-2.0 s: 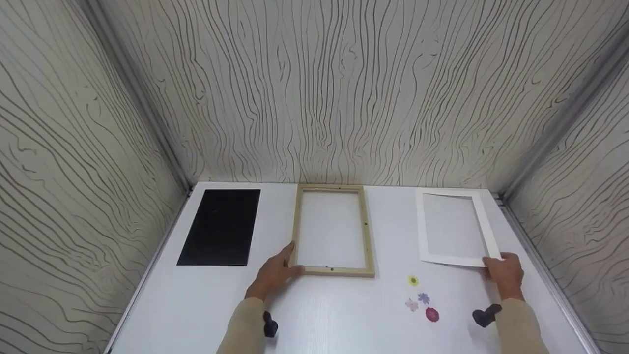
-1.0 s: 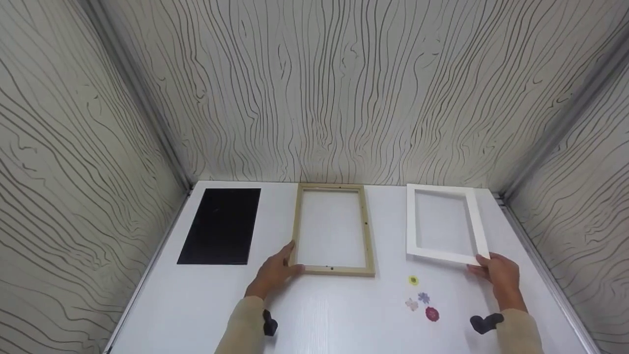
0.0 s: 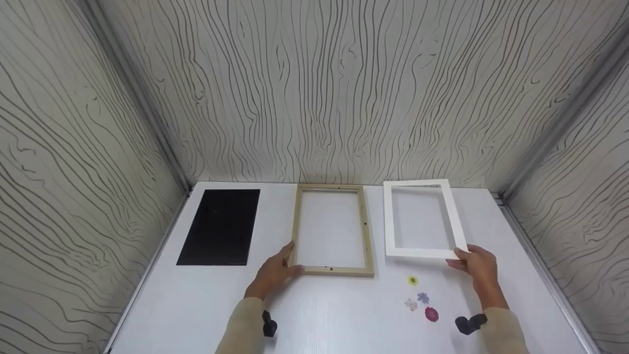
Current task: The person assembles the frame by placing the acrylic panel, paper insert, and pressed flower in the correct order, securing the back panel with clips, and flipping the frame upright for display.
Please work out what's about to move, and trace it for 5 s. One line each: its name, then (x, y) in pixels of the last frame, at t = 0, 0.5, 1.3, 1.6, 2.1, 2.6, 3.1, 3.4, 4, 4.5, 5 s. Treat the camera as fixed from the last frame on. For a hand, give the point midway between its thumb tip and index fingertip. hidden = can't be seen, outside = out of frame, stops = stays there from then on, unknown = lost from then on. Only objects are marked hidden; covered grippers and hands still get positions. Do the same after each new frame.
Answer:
white paper mat insert: (422, 218) (408, 216) (395, 214) (390, 213) (380, 217) (368, 216) (357, 216) (351, 216) (343, 220) (338, 224) (334, 226)
left hand: (306, 262) (307, 262) (306, 262) (304, 258) (309, 250) (321, 253) (329, 256) (330, 259) (323, 262) (316, 263) (313, 262)
right hand: (468, 257) (455, 253) (440, 251) (435, 251) (424, 253) (412, 252) (400, 251) (394, 251) (385, 256) (378, 259) (375, 259)

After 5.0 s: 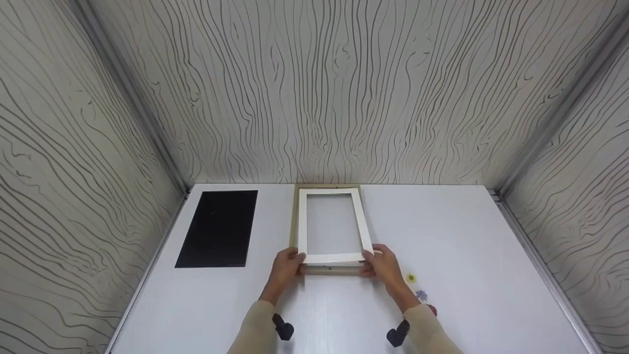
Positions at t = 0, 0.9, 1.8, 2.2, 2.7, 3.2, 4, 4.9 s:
right hand: (374, 257) (370, 261) (370, 263) (369, 262) (369, 263) (369, 263) (378, 266) (430, 276)

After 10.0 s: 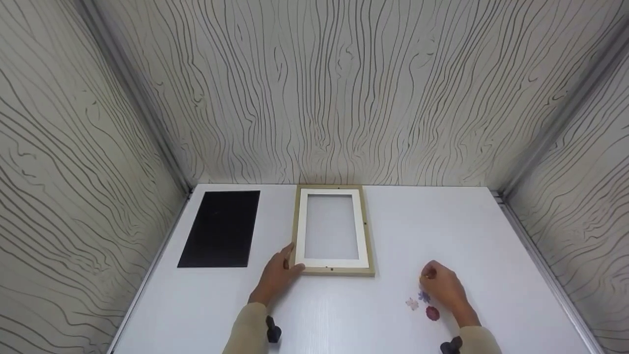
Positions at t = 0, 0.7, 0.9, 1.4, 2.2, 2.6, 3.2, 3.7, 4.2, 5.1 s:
yellow pressed flower: (422, 277) (410, 264) (406, 260) (395, 251) (384, 244) (379, 240) (370, 237) (357, 233) (346, 230) (336, 228)
right hand: (429, 284) (420, 273) (416, 268) (406, 257) (394, 251) (389, 248) (380, 245) (367, 240) (356, 237) (345, 235)

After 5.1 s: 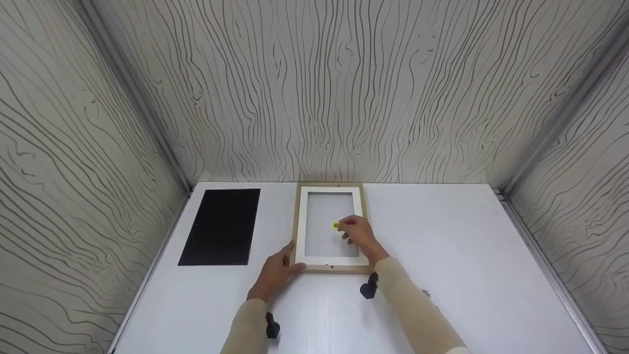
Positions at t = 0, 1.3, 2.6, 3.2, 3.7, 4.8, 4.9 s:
yellow pressed flower: (336, 226) (329, 228) (327, 235) stops
right hand: (345, 233) (340, 235) (340, 238) (342, 234) (347, 233) (381, 245) (385, 246)

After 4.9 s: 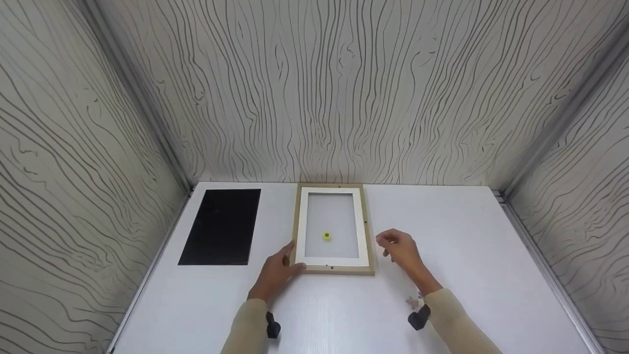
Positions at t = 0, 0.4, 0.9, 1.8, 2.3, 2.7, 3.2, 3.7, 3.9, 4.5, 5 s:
blue-purple pressed flower: (421, 295) (421, 295) (421, 295) (421, 295) (421, 295) (423, 294) (425, 292) (427, 290) (427, 289) (430, 286) (429, 280)
right hand: (385, 247) (401, 251) (418, 260) (438, 287) (437, 297) (434, 299) (436, 298) (437, 298) (437, 298) (441, 294) (440, 287)

